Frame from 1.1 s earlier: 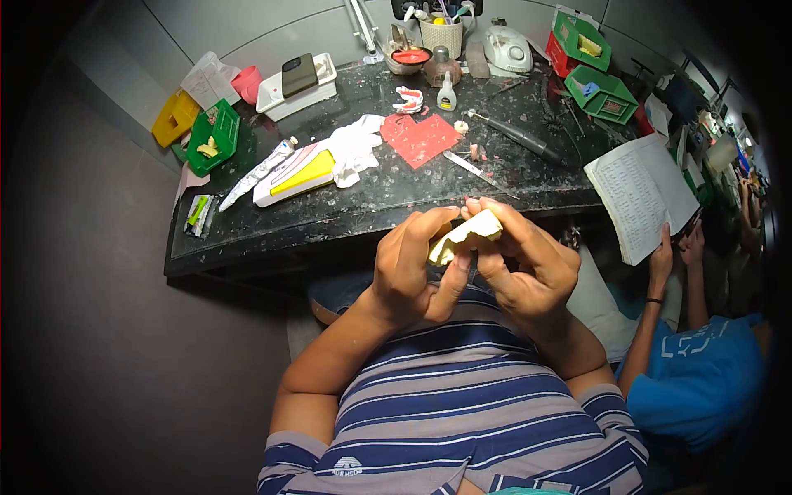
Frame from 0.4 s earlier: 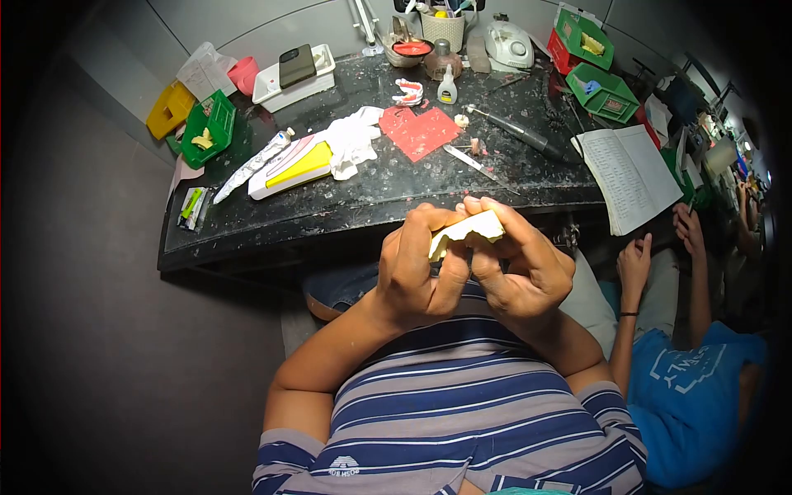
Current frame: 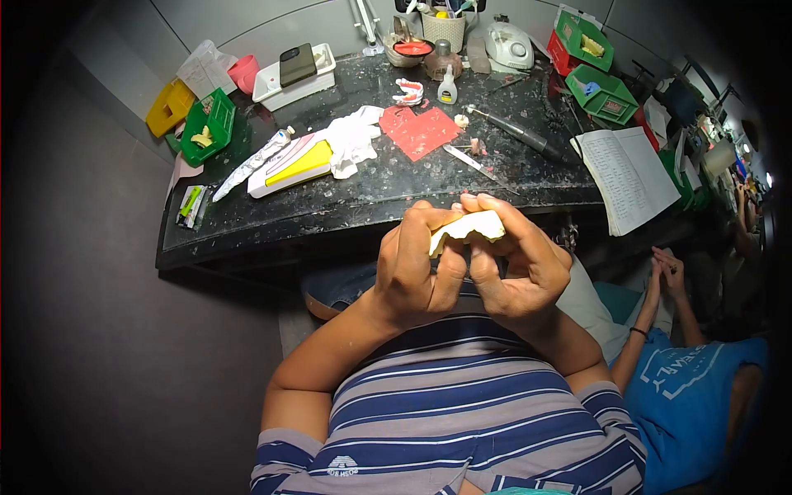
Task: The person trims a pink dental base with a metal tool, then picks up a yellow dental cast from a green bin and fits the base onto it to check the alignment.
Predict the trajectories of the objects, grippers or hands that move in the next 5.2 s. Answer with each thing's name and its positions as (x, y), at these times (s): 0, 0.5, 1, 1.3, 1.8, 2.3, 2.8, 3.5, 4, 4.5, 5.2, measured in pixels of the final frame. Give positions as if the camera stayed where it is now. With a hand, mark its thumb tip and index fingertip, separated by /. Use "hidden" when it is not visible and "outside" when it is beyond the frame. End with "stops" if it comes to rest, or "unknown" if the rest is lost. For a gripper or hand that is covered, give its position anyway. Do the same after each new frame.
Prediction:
yellow dental cast: (468, 230) (472, 227) (460, 220) (465, 212) (459, 218) (446, 214) (452, 226) (458, 242) (424, 267) (419, 294) (411, 268)
pink dental base: hidden hidden (458, 235) (469, 222) (462, 205) (452, 209) (460, 228) (439, 261) (425, 281) (425, 299) (444, 279)
left hand: (455, 239)/(453, 223) (456, 243)/(453, 225) (458, 232)/(450, 226) (458, 239)/(458, 214) (493, 264)/(454, 186) (465, 244)/(447, 192) (463, 247)/(466, 210) (478, 281)/(466, 213) (407, 261)/(443, 260) (409, 279)/(442, 293) (403, 271)/(434, 250)
right hand: (477, 241)/(485, 197) (480, 240)/(481, 199) (473, 229)/(476, 200) (480, 218)/(478, 183) (496, 187)/(477, 158) (479, 236)/(482, 195) (481, 264)/(470, 204) (466, 238)/(451, 203) (442, 305)/(431, 263) (430, 314)/(424, 280) (457, 290)/(458, 276)

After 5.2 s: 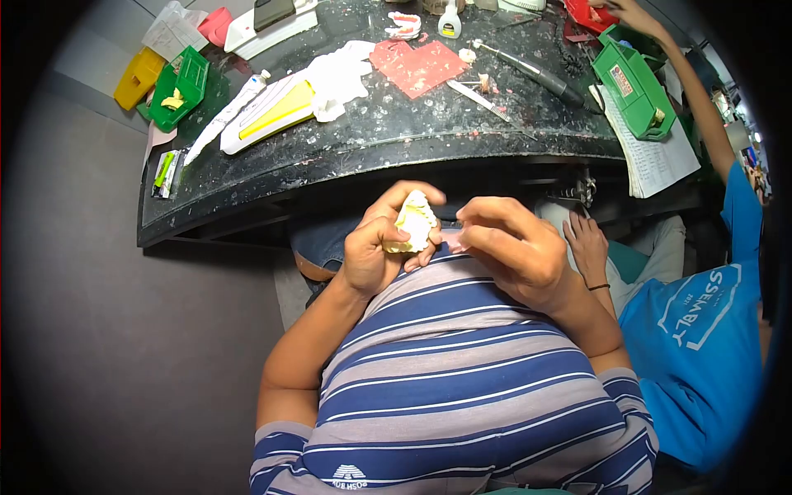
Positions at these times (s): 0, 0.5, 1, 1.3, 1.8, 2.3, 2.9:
pink dental base: (454, 239) (452, 222) (459, 221) (459, 227) (459, 232) (458, 225) (460, 236)
left hand: (403, 229)/(440, 202) (441, 221)/(444, 222) (442, 226)/(444, 222) (443, 230)/(445, 225) (443, 234)/(443, 231) (441, 230)/(443, 226) (445, 236)/(447, 234)
right hand: (470, 252)/(473, 236) (474, 233)/(467, 213) (465, 222)/(465, 217) (457, 227)/(458, 226) (456, 234)/(454, 233) (456, 227)/(452, 228) (461, 236)/(457, 239)

